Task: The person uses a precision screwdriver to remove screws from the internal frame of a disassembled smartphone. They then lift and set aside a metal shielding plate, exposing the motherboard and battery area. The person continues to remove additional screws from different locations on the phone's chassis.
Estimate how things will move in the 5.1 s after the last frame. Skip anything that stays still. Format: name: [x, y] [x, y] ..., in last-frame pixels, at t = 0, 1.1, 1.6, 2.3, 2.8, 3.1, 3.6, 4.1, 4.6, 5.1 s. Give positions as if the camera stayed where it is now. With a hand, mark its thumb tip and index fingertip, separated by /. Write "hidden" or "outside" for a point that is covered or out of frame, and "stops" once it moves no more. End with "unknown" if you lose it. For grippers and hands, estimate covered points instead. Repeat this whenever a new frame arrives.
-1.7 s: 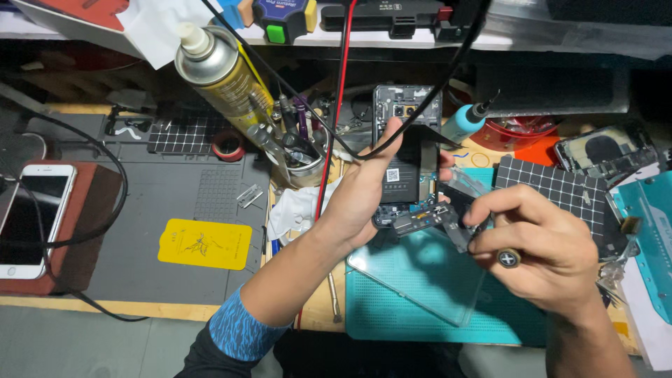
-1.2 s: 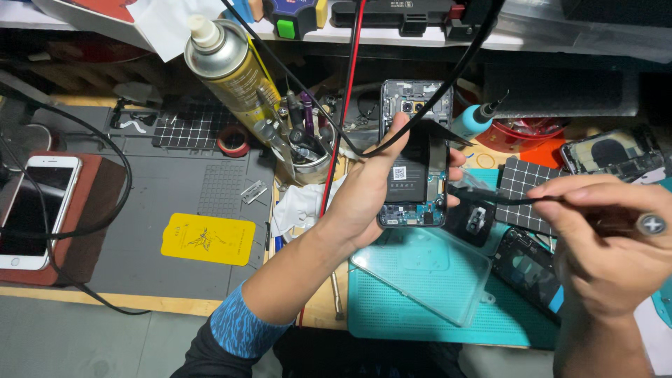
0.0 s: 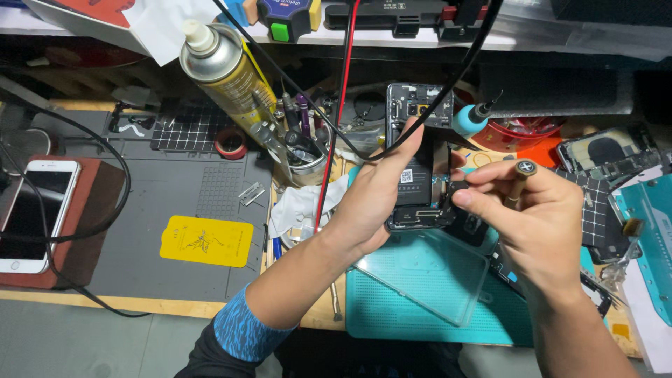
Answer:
disassembled black smartphone: [419, 155] [415, 155] [413, 157] [418, 150] [463, 136] [463, 150] [425, 123] [414, 133] [416, 137] [421, 140]
gold precision screwdriver: [518, 186] [501, 183] [476, 185] [458, 193] [481, 191] [489, 190] [489, 185] [478, 181] [481, 188] [487, 181]
small black phone cover plate: [425, 214] [421, 210] [412, 215] [418, 208] [422, 198] [424, 193] [427, 185] [418, 192] [416, 197] [423, 203]
left hand: [412, 134]/[446, 133] [409, 130]/[440, 129] [408, 132]/[433, 127] [412, 131]/[444, 129] [414, 189]/[425, 163] [411, 196]/[425, 181] [399, 178]/[408, 158] [414, 193]/[410, 163] [417, 200]/[409, 161] [419, 203]/[413, 161]
right hand: [463, 198]/[472, 177] [450, 191]/[458, 173] [434, 203]/[447, 171] [424, 209]/[430, 206] [445, 196]/[446, 184] [438, 201]/[438, 190] [451, 196]/[448, 185] [449, 191]/[444, 181] [446, 199]/[446, 187] [442, 197]/[450, 192]

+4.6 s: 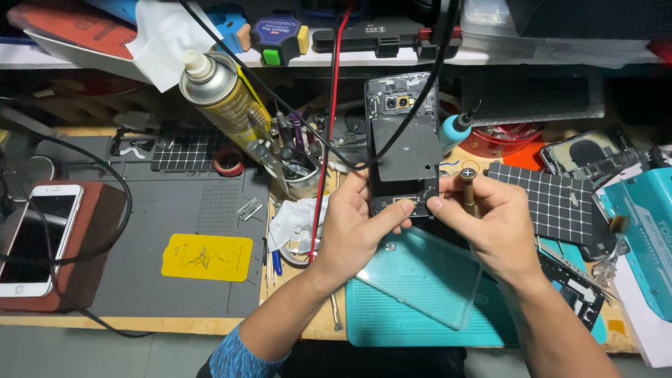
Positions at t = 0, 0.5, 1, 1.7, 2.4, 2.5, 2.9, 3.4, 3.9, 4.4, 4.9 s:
disassembled black smartphone: [403, 147] [408, 149] [398, 175] [397, 179] [405, 188] [402, 199] [401, 202] [405, 205] [399, 200] [395, 183] [386, 187]
gold precision screwdriver: [468, 192] [473, 186] [474, 212] [468, 201] [463, 181] [459, 181] [447, 186] [450, 189] [454, 186] [466, 193] [473, 204]
small black phone cover plate: [407, 204] [414, 209] [406, 224] [409, 233] [433, 236] [435, 240] [436, 248] [436, 254] [426, 253] [414, 238] [417, 236]
left hand: [407, 206]/[398, 170] [409, 209]/[402, 169] [403, 175]/[398, 157] [412, 210]/[391, 167] [404, 169]/[425, 172] [406, 169]/[422, 169] [408, 161]/[428, 186] [414, 170]/[429, 190] [407, 168]/[428, 181] [415, 196]/[422, 181] [401, 212]/[406, 195]
right hand: [436, 204]/[435, 193] [432, 202]/[439, 197] [430, 228]/[435, 221] [428, 214]/[432, 211] [447, 195]/[442, 191] [448, 199]/[436, 201] [437, 194]/[422, 204] [434, 201]/[420, 200] [436, 194]/[432, 206] [443, 198]/[435, 196] [432, 208]/[429, 196]

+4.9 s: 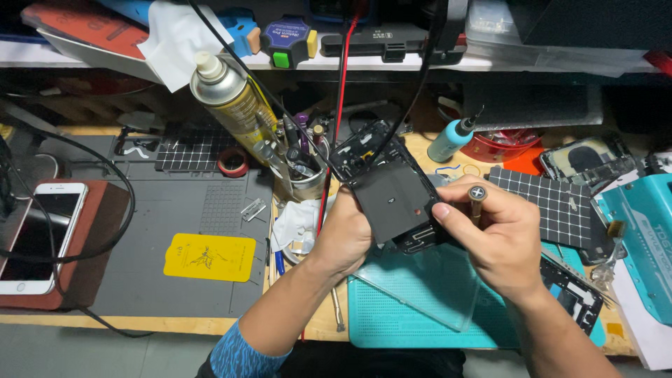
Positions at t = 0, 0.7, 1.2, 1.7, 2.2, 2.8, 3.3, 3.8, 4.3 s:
disassembled black smartphone: [392, 189] [383, 177] [372, 175] [401, 199] [393, 192] [401, 187] [402, 189] [400, 188] [395, 187]
gold precision screwdriver: [477, 206] [469, 187] [472, 216] [457, 225] [451, 228] [523, 206] [505, 196] [505, 199] [482, 204]
small black phone cover plate: [421, 237] [411, 223] [384, 223] [399, 244] [393, 238] [403, 237] stops
left hand: [406, 213]/[411, 196] [406, 195]/[405, 180] [390, 192]/[394, 182] [411, 224]/[404, 185] [404, 219]/[403, 182] [414, 212]/[415, 187] [417, 217]/[418, 187] [415, 217]/[415, 187] [414, 214]/[403, 179]
right hand: [436, 209]/[434, 198] [433, 200]/[432, 192] [463, 192]/[445, 221] [447, 243]/[456, 193] [442, 248]/[445, 196] [497, 213]/[582, 165] [476, 205]/[552, 157] [474, 209]/[548, 158] [455, 217]/[517, 177]

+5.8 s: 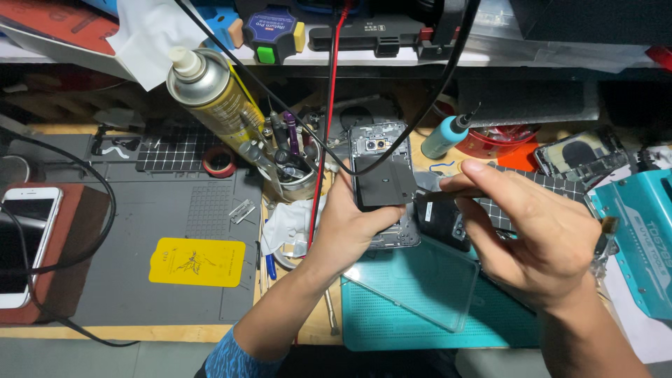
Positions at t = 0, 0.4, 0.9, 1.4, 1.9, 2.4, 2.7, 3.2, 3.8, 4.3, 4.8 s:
disassembled black smartphone: [384, 185] [383, 185] [384, 184] [381, 182] [380, 182] [377, 180] [371, 177] [379, 181] [397, 169] [384, 166] [396, 150]
gold precision screwdriver: [457, 193] [449, 195] [437, 194] [445, 184] [450, 183] [443, 183] [436, 183] [433, 188] [466, 179] [465, 186] [477, 179]
small black phone cover plate: [395, 236] [393, 235] [396, 233] [393, 233] [393, 232] [390, 228] [385, 225] [391, 229] [417, 219] [411, 210] [445, 172]
left hand: [403, 208]/[390, 171] [404, 207]/[387, 168] [404, 205]/[385, 168] [403, 202]/[391, 168] [399, 201]/[382, 168] [395, 196]/[377, 162] [391, 196]/[374, 161] [398, 201]/[385, 169] [399, 208]/[399, 153] [376, 179]/[378, 153] [388, 179]/[407, 162]
right hand: [460, 202]/[470, 157] [453, 200]/[457, 156] [422, 194]/[441, 163] [435, 196]/[468, 146] [430, 182]/[456, 146] [425, 179]/[450, 141] [423, 183]/[444, 146] [435, 194]/[439, 158] [444, 192]/[437, 181] [441, 198]/[435, 202] [448, 190]/[442, 188]

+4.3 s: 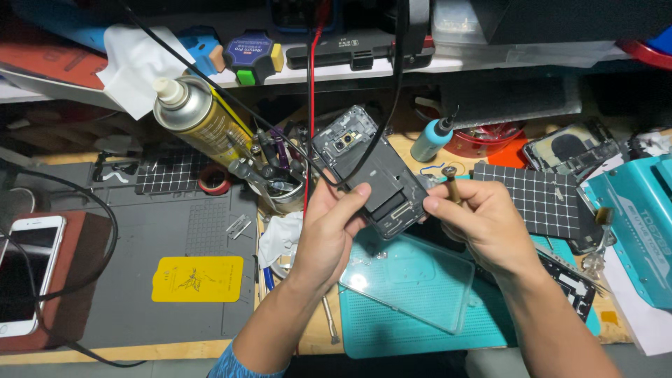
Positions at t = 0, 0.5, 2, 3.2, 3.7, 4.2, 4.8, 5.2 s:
disassembled black smartphone: [371, 173] [381, 158] [390, 209] [354, 208] [362, 213] [368, 219] [390, 245] [390, 247]
gold precision screwdriver: [453, 188] [464, 180] [448, 199] [447, 219] [434, 226] [497, 203] [500, 191] [489, 191]
small black phone cover plate: [400, 215] [430, 175] [408, 256] [360, 256] [367, 262] [372, 266] [383, 296] [385, 298]
left hand: [362, 187]/[363, 161] [373, 187]/[391, 169] [396, 196]/[397, 181] [370, 184]/[375, 184] [376, 195]/[385, 186] [379, 205]/[393, 192] [404, 224]/[413, 206] [412, 230]/[413, 215]
right hand: [430, 201]/[424, 206] [436, 193]/[430, 191] [416, 214]/[420, 212] [437, 235]/[436, 202] [429, 243]/[425, 200] [481, 213]/[526, 156] [481, 196]/[544, 142] [467, 197]/[520, 148]

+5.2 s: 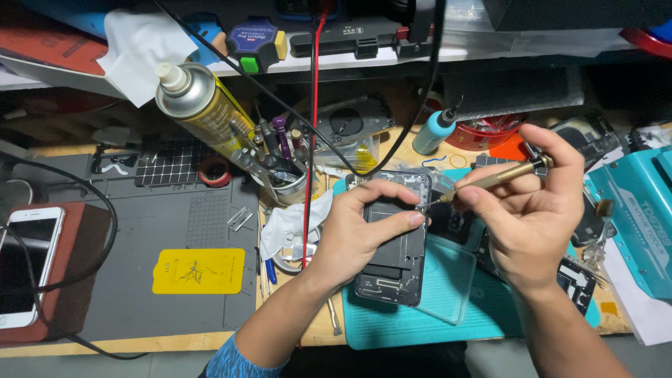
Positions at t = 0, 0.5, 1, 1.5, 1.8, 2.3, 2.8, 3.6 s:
disassembled black smartphone: [394, 237] [392, 235] [394, 227] [395, 222] [393, 221] [393, 208] [397, 210] [398, 212]
gold precision screwdriver: [494, 181] [518, 171] [439, 202] [434, 202] [426, 201] [489, 156] [517, 171] [495, 181]
small black phone cover plate: [388, 288] [382, 282] [382, 274] [382, 266] [380, 264] [387, 251] [392, 255] [393, 258]
left hand: [416, 220]/[416, 205] [413, 212]/[416, 209] [421, 208]/[419, 205] [424, 203]/[418, 197] [424, 202]/[416, 198] [416, 184]/[413, 177] [419, 190]/[418, 183] [422, 193]/[422, 187]
right hand: [471, 187]/[525, 137] [494, 181]/[494, 128] [443, 210]/[436, 197] [437, 212]/[439, 195] [436, 209]/[443, 194] [490, 157]/[502, 162] [481, 181]/[475, 172] [464, 194]/[533, 135]

